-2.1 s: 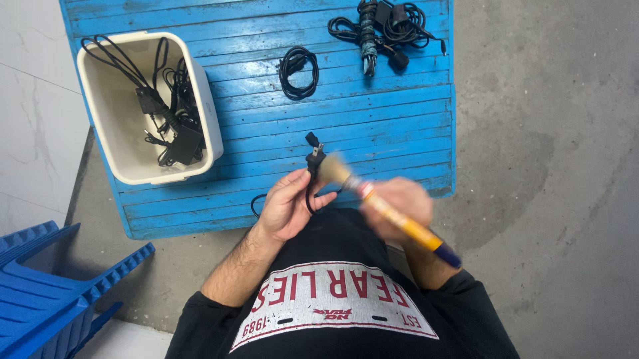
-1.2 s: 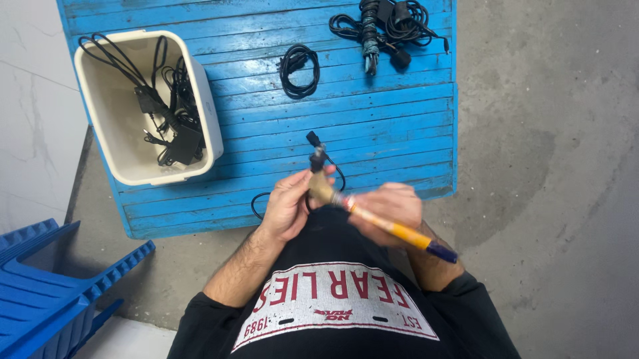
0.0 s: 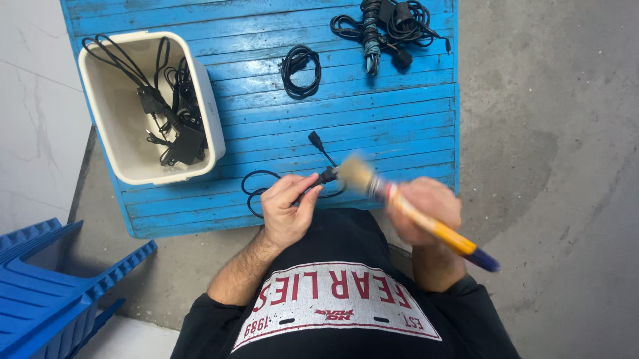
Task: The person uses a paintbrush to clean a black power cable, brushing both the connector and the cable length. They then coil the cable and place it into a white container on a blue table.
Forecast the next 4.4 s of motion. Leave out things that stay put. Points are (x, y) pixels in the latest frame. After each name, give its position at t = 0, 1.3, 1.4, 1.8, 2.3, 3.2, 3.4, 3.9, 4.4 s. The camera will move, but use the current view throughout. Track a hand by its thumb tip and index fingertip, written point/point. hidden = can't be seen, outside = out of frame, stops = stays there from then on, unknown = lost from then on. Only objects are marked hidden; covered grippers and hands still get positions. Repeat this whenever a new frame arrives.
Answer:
paintbrush with yellow and blue handle: (414, 214) (395, 146) (386, 149) (342, 160) (351, 163) (405, 203) (395, 204) (397, 210) (405, 211)
black power cable: (300, 184) (305, 180) (299, 170) (296, 179) (298, 180) (301, 178) (302, 180) (302, 182) (304, 185)
left hand: (317, 186)/(315, 173) (311, 185)/(309, 168) (296, 168)/(292, 150) (279, 150)/(278, 158) (298, 148)/(293, 152) (315, 179)/(325, 158) (325, 183)/(326, 171) (323, 186)/(322, 167) (325, 190)/(324, 171)
right hand: (388, 197)/(396, 192) (375, 143)/(379, 131) (369, 145)/(370, 138) (334, 162)/(341, 156) (324, 172)/(333, 169) (367, 190)/(378, 180) (363, 195)/(374, 188) (365, 199)/(374, 196) (372, 201)/(380, 189)

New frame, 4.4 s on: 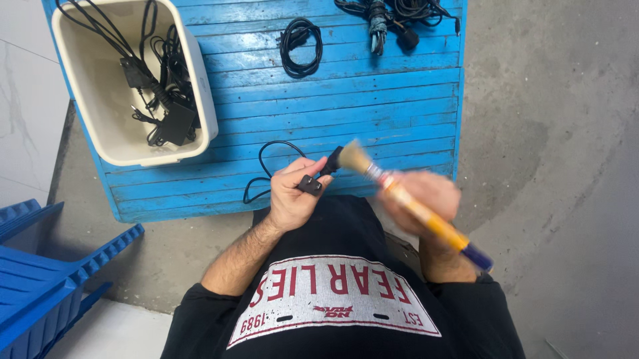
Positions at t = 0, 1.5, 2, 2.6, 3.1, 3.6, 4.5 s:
paintbrush with yellow and blue handle: (411, 205) (407, 218) (405, 217) (432, 183) (430, 195) (428, 195) (392, 205)
left hand: (326, 181)/(326, 161) (324, 180)/(325, 159) (323, 181)/(325, 165) (310, 179)/(322, 172) (311, 184)/(317, 174) (313, 173)/(319, 163) (315, 169)/(317, 153)
right hand: (376, 194)/(386, 182) (383, 195)/(393, 194) (376, 206)/(385, 195) (395, 186)/(397, 185) (394, 182)/(400, 189) (393, 184)/(397, 185) (356, 192)/(362, 177)

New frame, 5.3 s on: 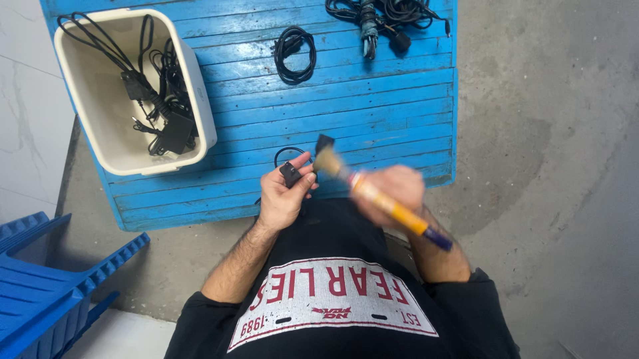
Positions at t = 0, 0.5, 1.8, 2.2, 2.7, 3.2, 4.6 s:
paintbrush with yellow and blue handle: (382, 201) (383, 207) (387, 187) (380, 194) (387, 189) (390, 192) (384, 209)
black power cable: (299, 171) (300, 173) (305, 180) (303, 182) (304, 181) (305, 182) (301, 171)
left hand: (311, 177)/(308, 155) (313, 182)/(311, 161) (304, 167)/(307, 169) (305, 170)/(308, 172) (307, 171)/(312, 172) (307, 171)/(311, 172) (317, 176)/(317, 166)

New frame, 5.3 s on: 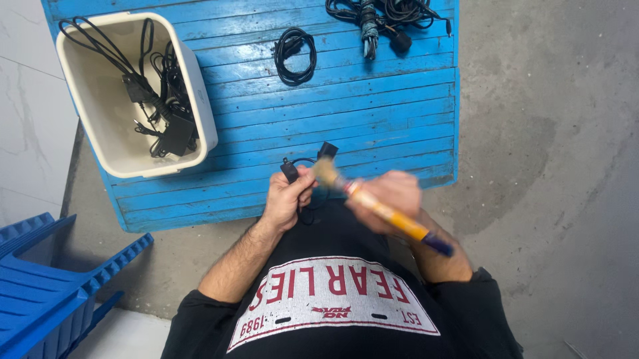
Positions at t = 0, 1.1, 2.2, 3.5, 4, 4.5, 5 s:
paintbrush with yellow and blue handle: (382, 210) (383, 202) (418, 202) (389, 133) (375, 141) (372, 135) (372, 135)
black power cable: (301, 175) (300, 181) (297, 189) (295, 156) (303, 143) (299, 144) (279, 143)
left hand: (309, 173)/(314, 173) (301, 176)/(307, 181) (309, 208)/(311, 196) (310, 161)/(308, 150) (321, 142)/(321, 131) (297, 120)/(296, 107) (164, 106)/(185, 96)
right hand: (353, 191)/(360, 189) (355, 190)/(359, 180) (376, 202)/(380, 185) (373, 132)/(370, 134) (361, 139)/(378, 143) (324, 139)/(314, 131) (309, 153)/(304, 143)

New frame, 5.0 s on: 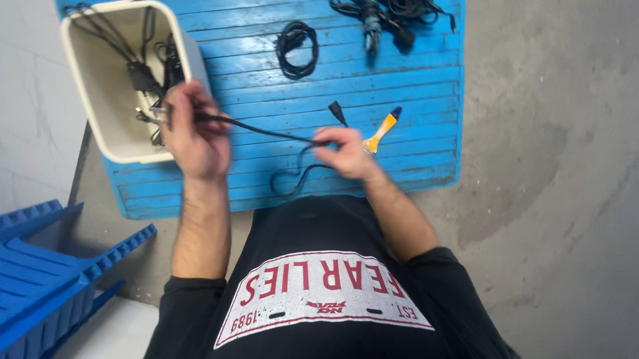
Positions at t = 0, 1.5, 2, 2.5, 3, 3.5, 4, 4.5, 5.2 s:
black power cable: (285, 140) (318, 104) (278, 46) (333, 95) (322, 102) (320, 92) (291, 92) (319, 112) (313, 109)
left hand: (175, 96)/(196, 89) (304, 50)/(314, 76) (229, 17)/outside (332, 60)/(325, 100) (298, 74)/(319, 94) (294, 93)/(310, 117) (260, 42)/(277, 51) (311, 86)/(310, 116) (268, 69)/(285, 119)
right hand: (313, 152)/(309, 142) (322, 54)/(328, 44) (336, 80)/(330, 62) (323, 109)/(338, 72) (356, 70)/(328, 91) (341, 64)/(322, 67) (322, 132)/(322, 117) (348, 107)/(344, 97) (345, 78)/(344, 74)

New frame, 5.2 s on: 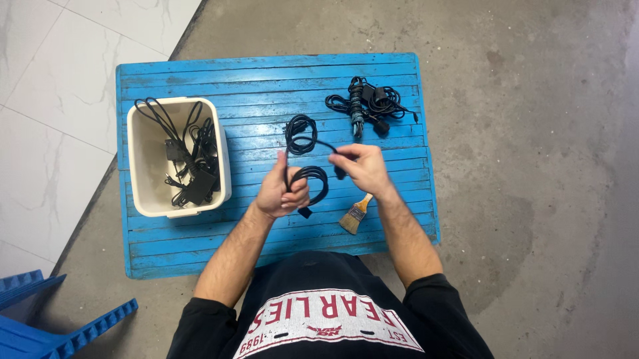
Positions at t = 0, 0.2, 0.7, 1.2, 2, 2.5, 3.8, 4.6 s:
black power cable: (310, 181) (310, 181) (304, 171) (284, 169) (301, 177) (312, 173) (319, 170) (314, 168)
left hand: (277, 152)/(288, 187) (275, 149)/(293, 186) (270, 147)/(296, 176) (258, 134)/(272, 164) (288, 150)/(287, 171) (293, 146)/(302, 166) (313, 161)/(308, 161) (304, 153)/(285, 135)
right hand: (333, 159)/(332, 156) (323, 151)/(318, 154) (301, 182)/(301, 168) (343, 193)/(334, 177) (344, 178)/(339, 171) (342, 153)/(333, 153) (337, 166)/(322, 161) (310, 191)/(333, 152)

